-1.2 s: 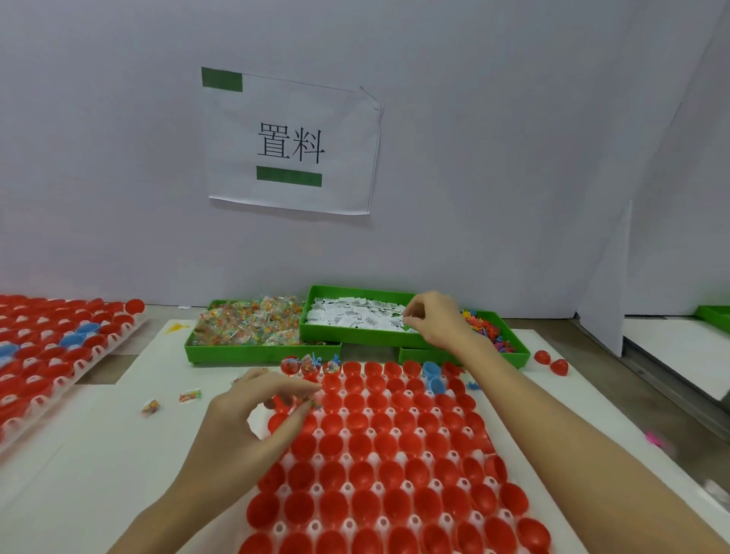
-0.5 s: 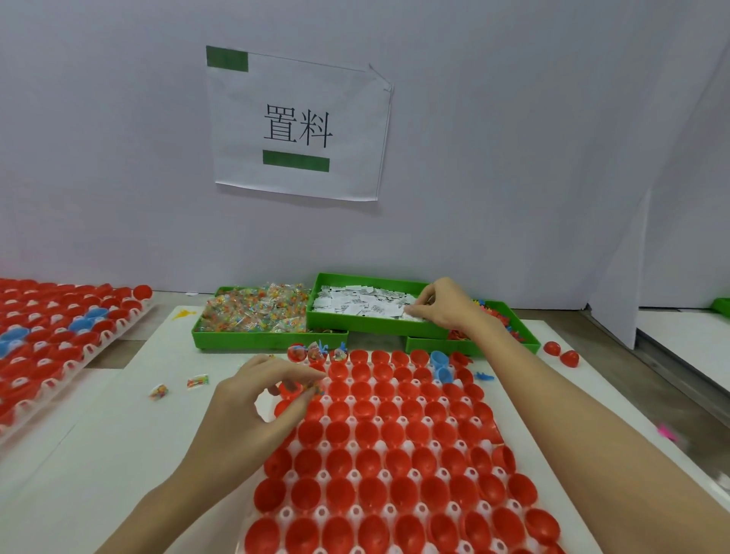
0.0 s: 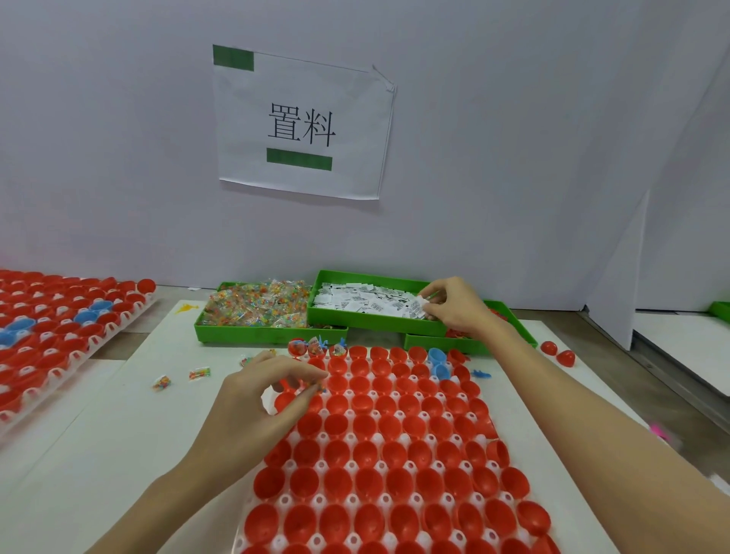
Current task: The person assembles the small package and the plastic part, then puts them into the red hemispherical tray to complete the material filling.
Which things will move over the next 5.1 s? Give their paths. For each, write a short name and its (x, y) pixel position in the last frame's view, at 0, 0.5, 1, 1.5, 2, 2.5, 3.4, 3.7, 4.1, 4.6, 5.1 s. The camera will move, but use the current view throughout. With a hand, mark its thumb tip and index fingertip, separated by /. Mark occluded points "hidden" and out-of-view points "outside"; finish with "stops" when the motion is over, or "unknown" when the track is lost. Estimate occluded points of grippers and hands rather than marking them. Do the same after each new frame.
small clear candy packet: (323, 385) (321, 380) (342, 383) (355, 419) (343, 408) (339, 413) (347, 410) (353, 416) (360, 385) (354, 349) hidden
small white paper slip: (421, 302) (417, 303) (381, 358) hidden hidden hidden hidden hidden (363, 398) hidden hidden
left hand: (313, 393)/(327, 379) (311, 394)/(320, 375) (336, 389)/(331, 380) (350, 411)/(354, 399) (337, 403)/(344, 381) (337, 406)/(343, 390) (343, 409)/(348, 394) (344, 407)/(354, 394) (337, 379)/(344, 366) (371, 384)/(374, 366) (373, 386)/(370, 371)
right hand: (424, 305)/(422, 298) (412, 300)/(422, 308) (374, 357)/(362, 364) (362, 416)/(357, 408) (475, 312)/(464, 314) (454, 326)/(451, 318) (379, 376)/(382, 369) (356, 397)/(346, 399) (362, 386)/(363, 376) (354, 343)/(357, 338) (354, 349)/(353, 348)

